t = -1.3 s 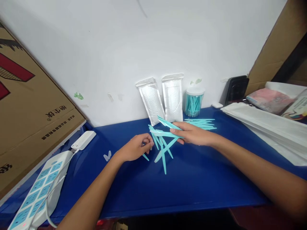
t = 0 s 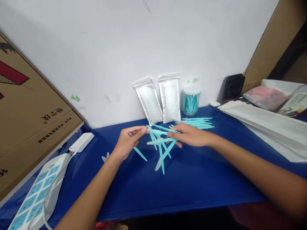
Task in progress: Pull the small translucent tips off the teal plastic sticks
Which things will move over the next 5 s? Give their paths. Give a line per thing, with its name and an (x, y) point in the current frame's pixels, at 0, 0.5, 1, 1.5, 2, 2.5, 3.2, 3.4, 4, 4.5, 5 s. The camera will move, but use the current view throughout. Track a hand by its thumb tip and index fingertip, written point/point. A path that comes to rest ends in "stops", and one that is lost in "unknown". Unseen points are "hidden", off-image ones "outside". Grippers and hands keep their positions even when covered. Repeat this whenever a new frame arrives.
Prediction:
left hand: (147, 130)/(148, 128) (148, 133)/(149, 129) (153, 137)/(152, 134) (141, 132)/(146, 129) (140, 125)/(147, 132) (145, 128)/(145, 130) (146, 129)/(147, 128) (149, 131)/(149, 130) (134, 134)/(135, 129) (137, 127)/(139, 126) (137, 124)/(140, 133)
right hand: (166, 136)/(180, 146) (166, 136)/(182, 147) (165, 140)/(181, 150) (166, 135)/(173, 140) (166, 133)/(170, 141) (165, 135)/(169, 141) (165, 135)/(170, 144) (164, 137)/(172, 146) (165, 132)/(167, 141) stops

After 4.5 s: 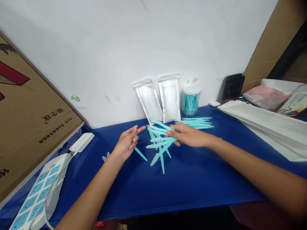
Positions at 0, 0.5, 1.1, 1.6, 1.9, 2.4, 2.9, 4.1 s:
bunch of teal plastic sticks: (165, 135) (165, 136) (165, 142) (166, 144) (166, 149) (163, 132) (166, 122) (191, 126)
left hand: (137, 127)/(139, 127) (137, 124)/(140, 133) (145, 129)/(145, 130) (147, 130)/(149, 129) (152, 136)/(155, 135) (137, 124)/(139, 130) (154, 137)/(153, 138) (143, 129)/(141, 131)
right hand: (165, 132)/(167, 141) (165, 133)/(167, 141) (164, 138)/(180, 150) (165, 140)/(180, 151) (165, 145)/(181, 154) (165, 130)/(176, 138) (168, 121)/(172, 131) (198, 126)/(197, 122)

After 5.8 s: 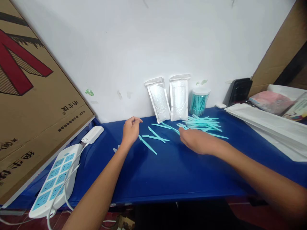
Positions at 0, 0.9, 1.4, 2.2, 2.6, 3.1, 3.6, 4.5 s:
small bunch of teal plastic sticks: (159, 132) (159, 132) (165, 131) (160, 127) (155, 131) (148, 134) (144, 142) (177, 124)
left hand: (140, 121)/(142, 123) (142, 122)/(143, 125) (142, 122)/(143, 126) (139, 120)/(140, 124) (137, 119)/(137, 123) (130, 116)/(132, 119) (124, 112)/(126, 118) (146, 137)/(143, 142)
right hand: (181, 137)/(183, 138) (192, 142)/(199, 140) (175, 137)/(178, 138) (160, 128)/(164, 127) (152, 131)/(157, 129) (150, 138)/(152, 135) (149, 148)/(152, 147) (176, 129)/(177, 132)

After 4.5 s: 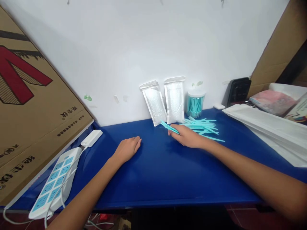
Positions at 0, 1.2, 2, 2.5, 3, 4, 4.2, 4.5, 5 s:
left hand: (141, 141)/(138, 146) (148, 126)/(148, 130) (151, 123)/(154, 129) (151, 124)/(152, 128) (153, 125)/(151, 130) (150, 123)/(152, 128) (151, 124)/(154, 130) (152, 124)/(153, 125) (156, 129)/(155, 128)

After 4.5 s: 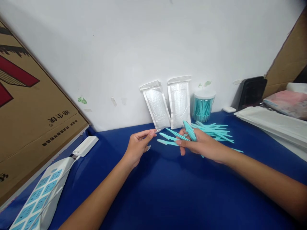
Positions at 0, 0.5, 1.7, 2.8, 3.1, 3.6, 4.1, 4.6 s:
small bunch of teal plastic sticks: (180, 136) (179, 138) (179, 138) (179, 138) (179, 138) (179, 138) (176, 143) (178, 139)
left hand: (155, 132)/(157, 132) (161, 138)/(158, 135) (154, 140)/(153, 129) (158, 135)/(160, 133) (158, 135)/(159, 133) (158, 133)/(159, 133) (165, 142)/(166, 139) (150, 140)/(152, 129)
right hand: (175, 141)/(180, 141) (175, 145)/(180, 144) (176, 134)/(178, 145) (176, 138)/(183, 144) (176, 139)/(181, 143) (176, 139)/(180, 143) (173, 144)/(178, 148) (176, 136)/(180, 143)

